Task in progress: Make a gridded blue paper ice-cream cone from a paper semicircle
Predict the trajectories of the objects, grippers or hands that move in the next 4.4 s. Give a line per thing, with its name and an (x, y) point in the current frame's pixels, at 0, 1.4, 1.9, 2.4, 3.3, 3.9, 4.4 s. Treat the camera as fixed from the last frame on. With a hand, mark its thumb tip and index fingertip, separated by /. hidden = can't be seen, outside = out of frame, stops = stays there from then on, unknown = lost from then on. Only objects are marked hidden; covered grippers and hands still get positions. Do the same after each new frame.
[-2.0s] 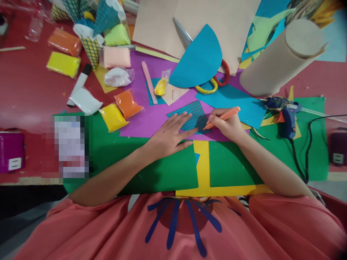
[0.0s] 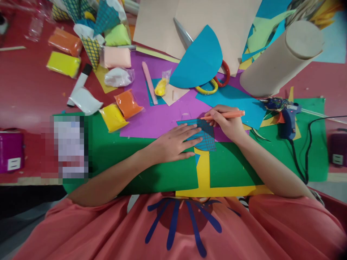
gridded blue paper sector: (201, 134) (196, 127) (196, 127) (196, 124) (195, 119) stops
left hand: (193, 155)/(202, 140) (192, 148)/(200, 134) (192, 146)/(200, 134) (190, 145)/(197, 131) stops
right hand: (208, 110)/(205, 119) (204, 112)/(202, 118) (206, 115)/(205, 124) (210, 108)/(207, 117) (207, 114)/(205, 123) (208, 116)/(207, 126) (208, 119)/(209, 128)

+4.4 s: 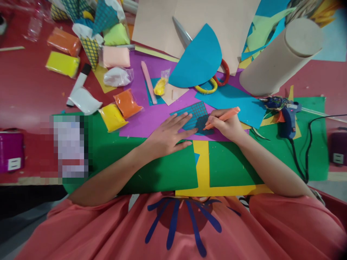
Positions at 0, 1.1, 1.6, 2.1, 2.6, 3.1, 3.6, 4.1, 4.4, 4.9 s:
gridded blue paper sector: (194, 118) (192, 114) (187, 120) (193, 128) (200, 128) (201, 128) (201, 128) (201, 128) (201, 128) (200, 124)
orange marker pen: (222, 118) (233, 108) (221, 114) (223, 110) (227, 108) (218, 112) stops
left hand: (189, 143)/(197, 130) (189, 138)/(194, 124) (194, 145)/(194, 131) (186, 136)/(193, 122) (188, 138)/(194, 128) (188, 137)/(194, 121) (188, 136)/(194, 121) (188, 137)/(194, 121) (188, 137)/(194, 121) (189, 135)/(192, 118)
right hand: (207, 118)/(208, 127) (222, 99)/(216, 113) (207, 111)/(199, 105) (213, 111)/(203, 101) (218, 106)/(208, 98) (206, 108)/(201, 110) (205, 108)/(201, 112) (205, 109)/(202, 115) (206, 110)/(203, 117) (206, 108)/(202, 114)

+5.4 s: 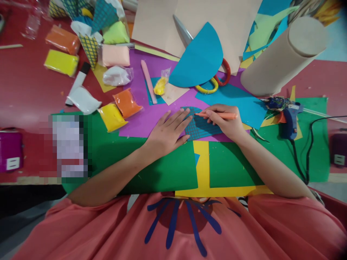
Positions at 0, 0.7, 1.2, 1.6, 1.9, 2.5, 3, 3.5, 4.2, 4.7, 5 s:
gridded blue paper sector: (200, 124) (200, 124) (200, 124) (196, 120) (195, 119) (195, 119) (195, 119) (195, 119) (202, 130) stops
orange marker pen: (217, 116) (220, 117) (220, 119) (221, 117) (218, 118) (220, 120) (220, 122) (226, 115) (221, 114) stops
left hand: (189, 135)/(192, 118) (190, 137)/(192, 118) (189, 137)/(192, 118) (188, 134)/(190, 115) (188, 133)/(189, 113) (188, 134)/(188, 113) (188, 134)/(189, 113) (188, 134)/(189, 114) (190, 142)/(197, 127) stops
right hand: (205, 110)/(201, 115) (207, 113)/(203, 120) (207, 116)/(204, 124) (209, 110)/(205, 119) (205, 114)/(201, 120) (207, 116)/(204, 126) (207, 120)/(206, 129) (215, 107)/(210, 118) (208, 107)/(203, 114) stops

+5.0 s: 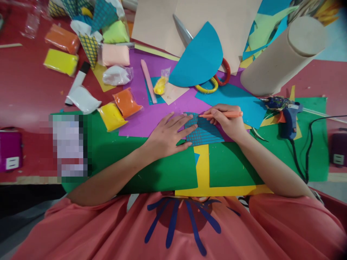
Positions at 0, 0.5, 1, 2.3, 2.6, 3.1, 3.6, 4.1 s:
gridded blue paper sector: (202, 130) (202, 130) (201, 129) (198, 124) (198, 124) (197, 122) (193, 120) (194, 120)
right hand: (209, 109)/(203, 117) (210, 110)/(205, 120) (212, 106)/(206, 115) (208, 114)/(204, 122) (208, 114)/(205, 123) (213, 110)/(206, 119) (208, 114)/(203, 121) (209, 116)/(204, 125)

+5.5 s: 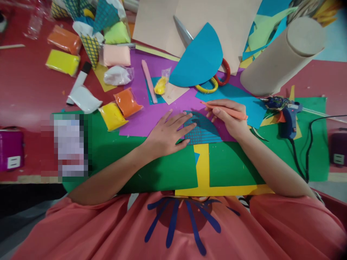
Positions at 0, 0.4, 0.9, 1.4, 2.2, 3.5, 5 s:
gridded blue paper sector: (200, 129) (200, 130) (200, 130) (200, 130) (197, 124) (193, 120) (193, 120)
orange marker pen: (224, 110) (223, 115) (222, 115) (223, 116) (221, 115) (222, 118) (222, 122)
left hand: (187, 138)/(195, 125) (187, 139)/(196, 126) (187, 139)/(196, 126) (187, 139)/(196, 126) (187, 134)/(193, 120) (186, 131)/(191, 116) (187, 132)/(192, 116)
right hand: (212, 108)/(206, 106) (205, 110)/(205, 116) (205, 111)/(204, 116) (206, 113)/(207, 120) (204, 112)/(203, 116) (204, 114)/(204, 121) (202, 123)/(208, 131)

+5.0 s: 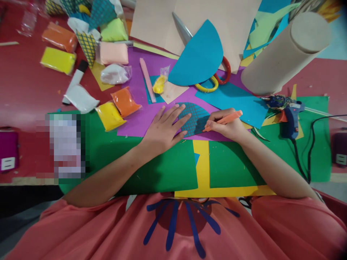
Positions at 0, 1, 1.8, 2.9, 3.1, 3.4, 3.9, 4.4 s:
gridded blue paper sector: (193, 119) (198, 128) (198, 128) (196, 125) stops
orange marker pen: (223, 121) (225, 113) (223, 114) (229, 112) (224, 114) (223, 114) (224, 115) (227, 115)
left hand: (186, 132)/(191, 115) (187, 138)/(197, 129) (187, 138)/(198, 129) (187, 137)/(197, 126) stops
right hand: (202, 123)/(208, 130) (207, 108)/(207, 115) (206, 110)/(205, 116) (211, 106)/(210, 115) (206, 109)/(206, 116) (205, 110)/(204, 116) (206, 112)/(206, 121) (210, 112)/(210, 120)

